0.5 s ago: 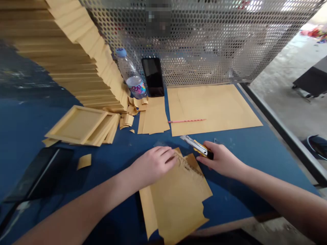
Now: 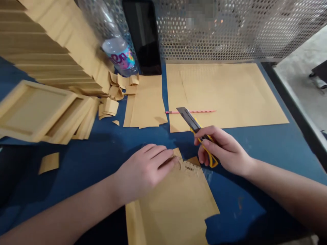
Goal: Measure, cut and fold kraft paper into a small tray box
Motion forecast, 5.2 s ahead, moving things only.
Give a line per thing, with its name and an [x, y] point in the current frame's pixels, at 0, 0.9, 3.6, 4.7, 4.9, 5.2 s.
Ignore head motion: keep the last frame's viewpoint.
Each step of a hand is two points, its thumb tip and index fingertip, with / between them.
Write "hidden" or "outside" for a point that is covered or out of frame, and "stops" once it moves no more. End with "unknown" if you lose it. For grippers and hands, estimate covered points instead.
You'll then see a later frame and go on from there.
yellow utility knife: [199, 135] [215, 151] [208, 168] [206, 172] [205, 169] [208, 169]
clear plastic ruler: [184, 165] [183, 146] [170, 145] stops
creased kraft paper tray blank: [171, 204] [177, 186] [177, 181] stops
right hand: [203, 141]/[196, 137] [200, 154]/[202, 150] [206, 168]/[218, 178] [210, 168]/[216, 184] [207, 166]/[216, 182] [210, 163]/[218, 181]

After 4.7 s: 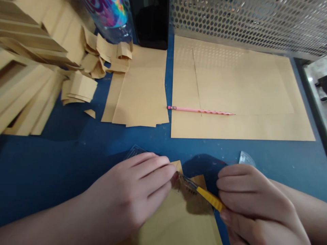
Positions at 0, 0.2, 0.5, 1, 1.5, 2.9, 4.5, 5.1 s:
yellow utility knife: [217, 203] [218, 202] [224, 205] [247, 201] [241, 230] [207, 216] [200, 219] [202, 221]
clear plastic ruler: [178, 184] [177, 183] [178, 184] [177, 184] [174, 182] [174, 184] [171, 186] [172, 186]
creased kraft paper tray blank: [176, 221] [177, 222] [177, 224] [174, 230] [162, 234] [161, 221] [155, 227] [156, 227]
left hand: [168, 185]/[170, 182] [169, 186]/[171, 183] [168, 186]/[174, 180] [164, 194]/[177, 182] [152, 186]/[175, 180] [164, 186]/[177, 181] [159, 187]/[174, 181] [159, 184]/[174, 179]
right hand: [226, 202]/[230, 224] [223, 201]/[234, 227] [230, 199]/[239, 229] [234, 191]/[227, 198] [243, 201]/outside [206, 204]/[211, 232] [199, 217]/[204, 244] [190, 217]/outside

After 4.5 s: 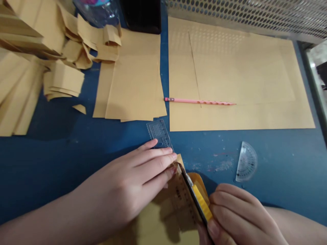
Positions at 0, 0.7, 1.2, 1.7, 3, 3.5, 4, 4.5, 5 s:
yellow utility knife: [203, 210] [205, 211] hidden hidden [244, 183] hidden [226, 231] [226, 213] [226, 211]
clear plastic ruler: [173, 180] [174, 179] [174, 179] [173, 184] [173, 191] [168, 201] [161, 194] [160, 187] [161, 188]
creased kraft paper tray blank: [158, 221] [159, 221] [160, 220] [165, 225] [212, 233] hidden [219, 219] [216, 210] [216, 211]
left hand: [160, 182]/[176, 175] [160, 179]/[176, 173] [161, 178]/[177, 173] [165, 186]/[173, 177] [162, 172]/[172, 169] [156, 203]/[159, 191] [132, 194]/[153, 190] [128, 200]/[153, 190] [128, 201]/[152, 191]
right hand: [202, 208]/[208, 233] [193, 208]/[209, 236] unknown

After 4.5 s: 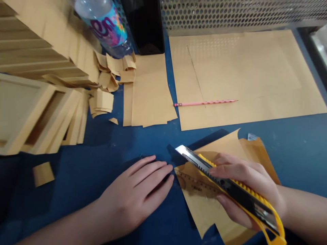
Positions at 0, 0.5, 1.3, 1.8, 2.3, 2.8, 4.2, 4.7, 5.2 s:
yellow utility knife: [232, 187] [232, 185] [227, 181] [212, 164] [209, 173] [208, 180] [212, 188] [221, 176] [230, 164]
left hand: [156, 187]/[173, 180] [156, 188]/[173, 180] [153, 192]/[172, 182] [155, 192]/[173, 180] [155, 195]/[173, 180] [157, 199]/[171, 182] [162, 197]/[171, 187] [159, 199]/[171, 187] [169, 188]/[174, 181]
right hand: [219, 193]/[211, 178] [217, 188]/[210, 174] [213, 182]/[209, 178] [221, 231]/[214, 170] [223, 186]/[203, 172] [228, 196]/[203, 183] [242, 221]/[209, 199] unknown

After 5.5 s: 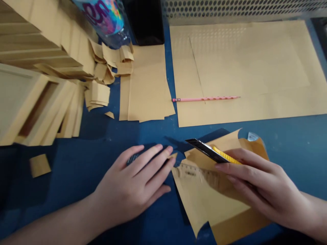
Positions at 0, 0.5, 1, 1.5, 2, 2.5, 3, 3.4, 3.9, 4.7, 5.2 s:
yellow utility knife: [222, 157] [219, 162] [223, 161] [227, 163] [267, 127] [271, 122] [284, 88] hidden [264, 220] [284, 229] outside
clear plastic ruler: [175, 167] [166, 169] [166, 169] [166, 169] [173, 164] [183, 186] [186, 182] [180, 191] [173, 198] stops
creased kraft paper tray blank: [222, 187] [224, 189] [223, 186] [220, 179] [219, 171] [219, 168] [213, 146] [215, 154] stops
left hand: [168, 181]/[174, 160] [158, 161]/[166, 155] [172, 146]/[173, 149] [92, 90]/[84, 74] [167, 176]/[169, 163] [176, 199]/[185, 191] [185, 203]/[195, 194] [201, 212]/[205, 205] [201, 220]/[211, 210] [199, 222]/[204, 211] [197, 224]/[203, 211]
right hand: [236, 172]/[217, 168] [227, 178]/[213, 174] [230, 176]/[215, 169] [233, 178]/[219, 168] [259, 148]/[254, 123] [265, 145]/[260, 119] [261, 118]/[270, 89] outside/[324, 139] [241, 225]/[238, 213] [255, 230]/[253, 213] outside/[262, 233]

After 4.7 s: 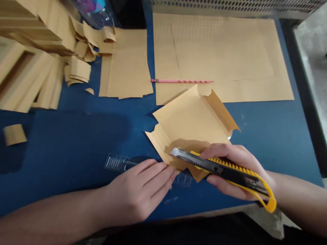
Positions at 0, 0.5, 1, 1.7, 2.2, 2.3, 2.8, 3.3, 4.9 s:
yellow utility knife: [225, 171] [233, 179] [228, 171] [233, 177] [225, 184] [223, 186] [222, 183] [219, 182] [248, 167]
creased kraft paper tray blank: [190, 131] [190, 131] [198, 130] [208, 124] [218, 138] [220, 152] [192, 129] [191, 129] [188, 131]
left hand: [169, 185]/[175, 178] [167, 186]/[174, 178] [168, 186]/[176, 177] [168, 186]/[173, 179] [167, 186]/[174, 178] [167, 185]/[174, 178] [168, 185]/[174, 176] [169, 184]/[175, 176] [163, 190]/[174, 180]
right hand: [207, 179]/[202, 160] [230, 241]/[204, 171] [248, 190]/[215, 168] [249, 189]/[239, 184] unknown

